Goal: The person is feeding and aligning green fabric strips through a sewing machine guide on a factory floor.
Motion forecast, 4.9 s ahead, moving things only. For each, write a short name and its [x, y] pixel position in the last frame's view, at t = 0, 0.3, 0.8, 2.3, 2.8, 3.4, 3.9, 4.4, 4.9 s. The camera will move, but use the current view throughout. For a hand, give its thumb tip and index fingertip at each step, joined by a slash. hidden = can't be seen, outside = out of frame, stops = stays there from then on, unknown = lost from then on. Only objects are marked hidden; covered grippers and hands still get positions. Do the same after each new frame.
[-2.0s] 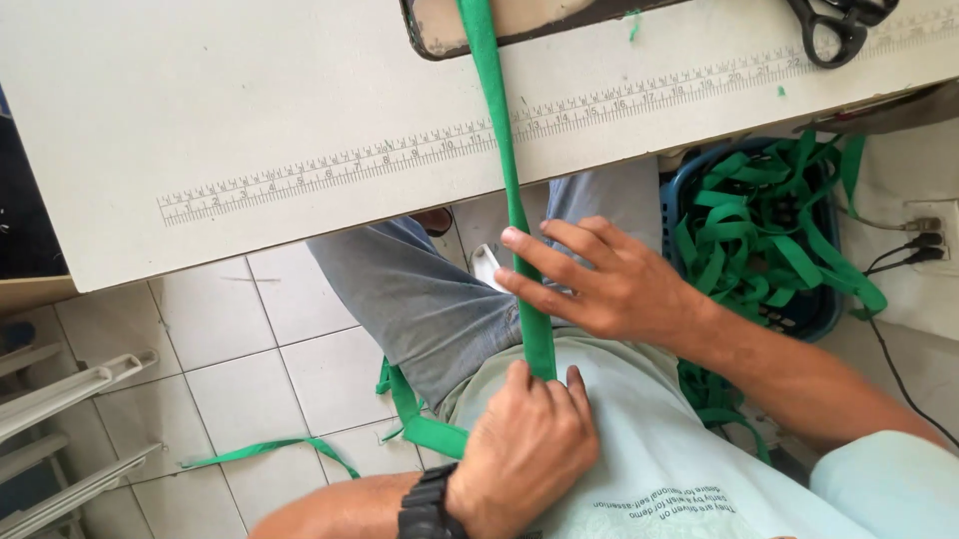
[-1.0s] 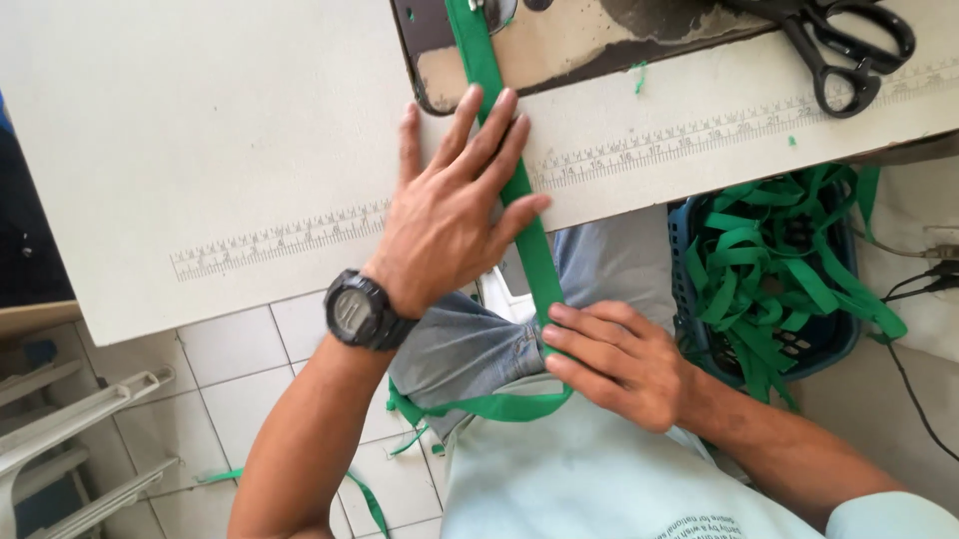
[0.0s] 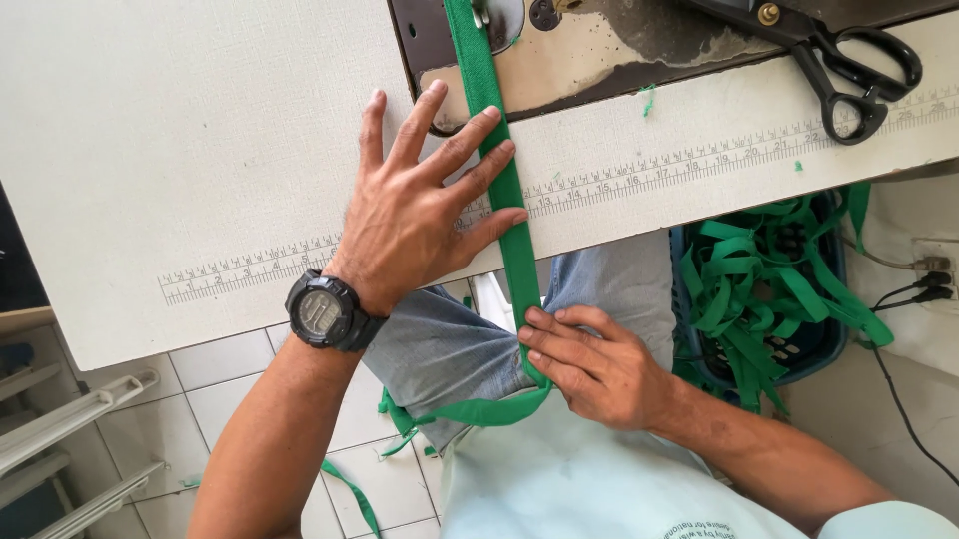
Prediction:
long green fabric strip: [520, 273] [520, 256] [515, 228] [488, 216] [473, 239] [575, 387] [531, 330] [557, 315] [537, 289]
left hand: [526, 216]/[510, 152] [526, 208]/[513, 154] [524, 194]/[509, 143] [482, 70]/[469, 35] [468, 302]/[422, 310] outside/[606, 538] outside [537, 192]/[500, 105] [536, 193]/[513, 130]
right hand: [548, 360]/[532, 355] [546, 332]/[529, 327] [543, 286]/[522, 285] [502, 130]/[483, 128] [553, 226]/[521, 192] [585, 313]/[577, 338] [542, 402]/[549, 387] [583, 397]/[562, 379] [574, 387]/[549, 375]

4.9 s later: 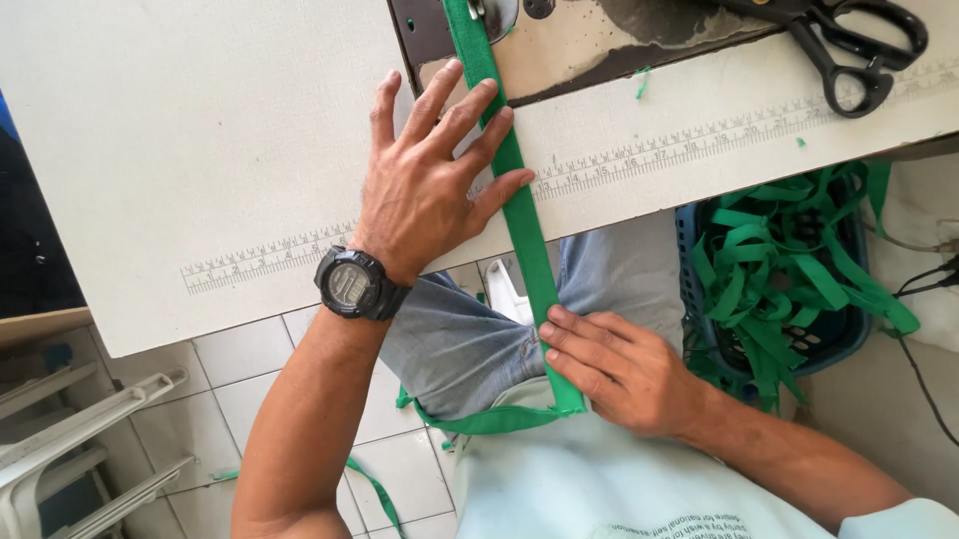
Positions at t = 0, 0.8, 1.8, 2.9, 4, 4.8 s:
long green fabric strip: [535, 269] [523, 245] [507, 223] [493, 203] [566, 249] [522, 257]
left hand: [532, 176]/[508, 116] [522, 150]/[497, 86] [508, 135]/[483, 74] [489, 57]/[450, 19] [646, 418]/[633, 409] [498, 169]/[492, 137]
right hand: [573, 365]/[549, 354] [553, 314]/[535, 309] [514, 229]/[501, 225] [519, 122]/[480, 119] [610, 291]/[601, 210] [540, 268]/[540, 227]

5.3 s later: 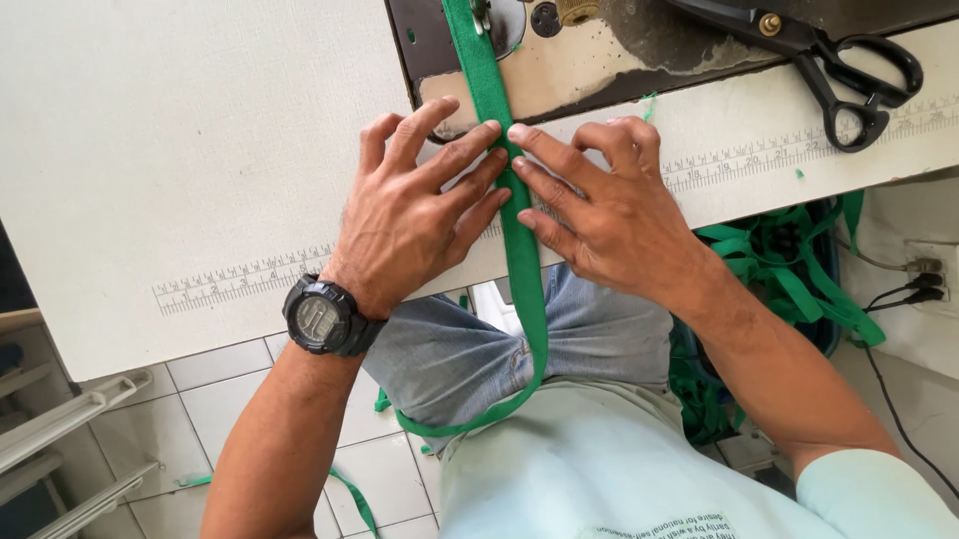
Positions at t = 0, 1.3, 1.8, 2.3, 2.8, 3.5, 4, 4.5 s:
long green fabric strip: [523, 262] [478, 234] [505, 249] [533, 258] [535, 251] [525, 260] [527, 270] [572, 361]
left hand: [508, 187]/[503, 152] [477, 94]/[476, 56] [472, 55]/[466, 13] [494, 70]/[475, 37] [493, 55]/[471, 24] [495, 73]/[465, 19] [480, 51]/[451, 15] unknown
right hand: [515, 213]/[520, 160] [510, 273]/[523, 262] [499, 335]/[493, 334] [543, 318]/[536, 319] [544, 304]/[535, 307] [531, 318]/[526, 327] [526, 320]/[513, 317] [622, 483]/[584, 450]

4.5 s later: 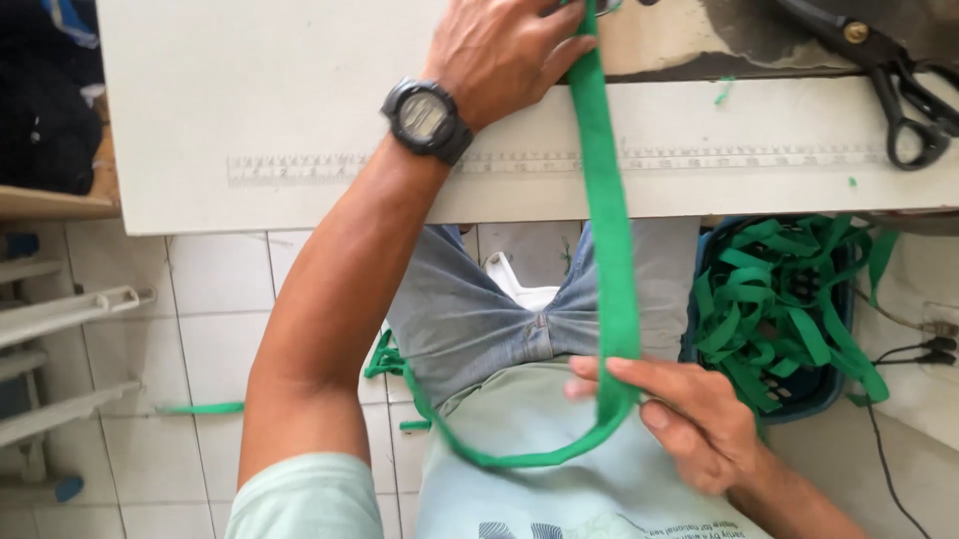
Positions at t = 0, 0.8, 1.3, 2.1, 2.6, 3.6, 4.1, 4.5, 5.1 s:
long green fabric strip: [616, 284] [600, 233] [589, 219] [579, 199] [586, 173] [574, 169] [554, 161] [556, 155] [605, 291]
right hand: [640, 405]/[612, 366] [587, 364]/[576, 356] [577, 323]/[566, 314] [575, 279]/[559, 273] [595, 236]/[570, 234] [600, 128]/[571, 116] [600, 72]/[570, 58] [610, 81]/[567, 61] [602, 227]/[556, 228]

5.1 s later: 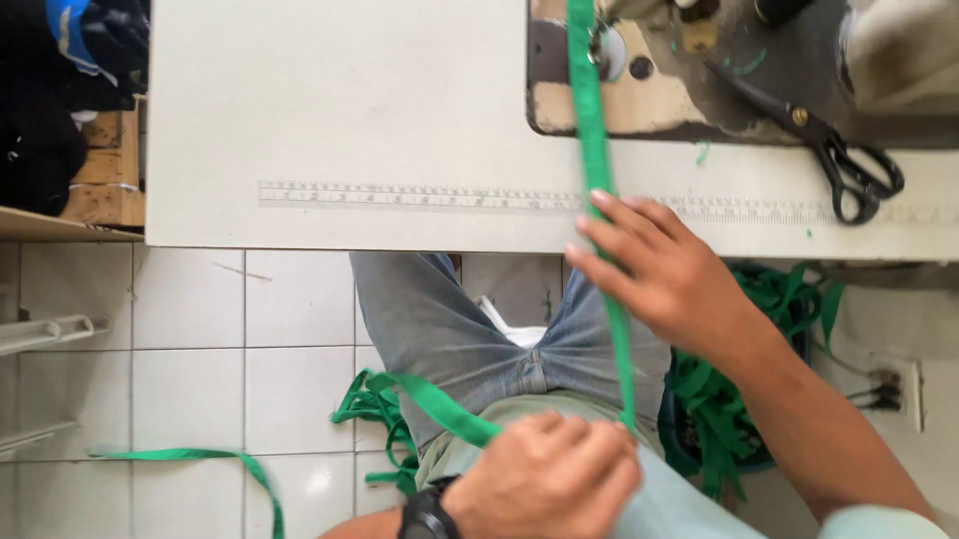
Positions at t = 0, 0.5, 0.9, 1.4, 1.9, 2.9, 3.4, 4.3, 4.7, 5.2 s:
long green fabric strip: [614, 307] [590, 215] [598, 266] [598, 249] [600, 232] [603, 197] [591, 217] [571, 206] [579, 219] [605, 285]
left hand: [618, 444]/[599, 462] [585, 283]/[597, 258] [617, 226]/[608, 169] [618, 214]/[607, 165] [612, 183]/[606, 129] [613, 166]/[609, 115] [609, 148]/[602, 100] [590, 61]/[578, 22] [552, 105]/[536, 86] [598, 164]/[599, 127]
right hand: [609, 254]/[570, 251] [583, 375]/[567, 359] [591, 373]/[576, 351] [597, 361]/[578, 343] [596, 315]/[582, 304] [596, 250]/[586, 235] [616, 215]/[579, 193] [588, 131]/[569, 110] [566, 294]/[549, 287] [612, 359]/[597, 346]

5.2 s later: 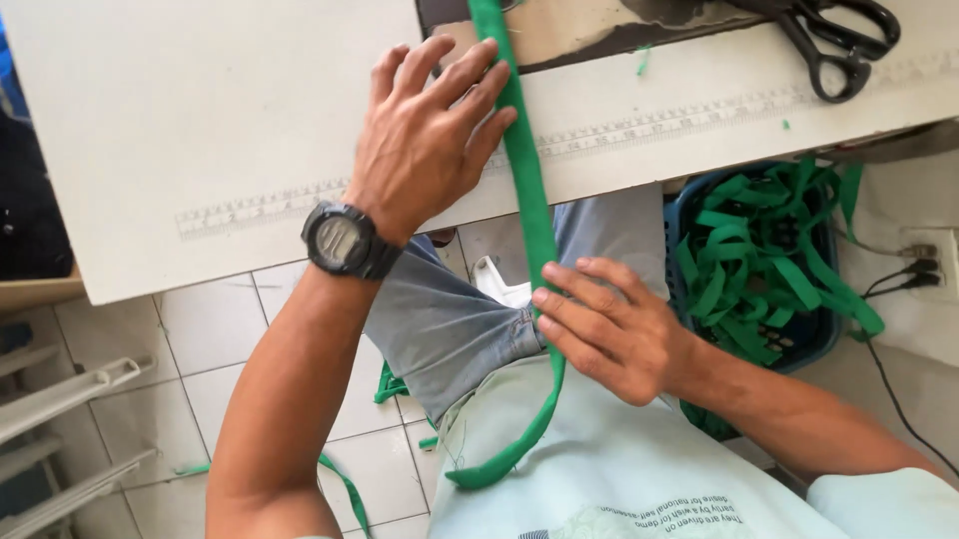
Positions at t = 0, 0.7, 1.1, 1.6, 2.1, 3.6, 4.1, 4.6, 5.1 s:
long green fabric strip: [541, 252] [534, 208] [529, 202] [527, 188] [520, 184] [517, 145] [527, 188] [517, 140] [514, 133]
left hand: [511, 114]/[501, 70] [535, 138]/[515, 93] [527, 112]/[507, 65] [515, 79]/[498, 29] [521, 79]/[500, 31] [515, 95]/[497, 62] [530, 158]/[508, 128] [529, 150]/[510, 123] [521, 120]/[505, 86]
right hand: [558, 332]/[541, 321] [548, 324]/[551, 324] [541, 297]/[543, 294] [543, 254]/[534, 254] [534, 203]/[519, 199] [509, 209]/[501, 203] [554, 310]/[538, 304] [551, 301]/[537, 295] [541, 272]/[529, 263]

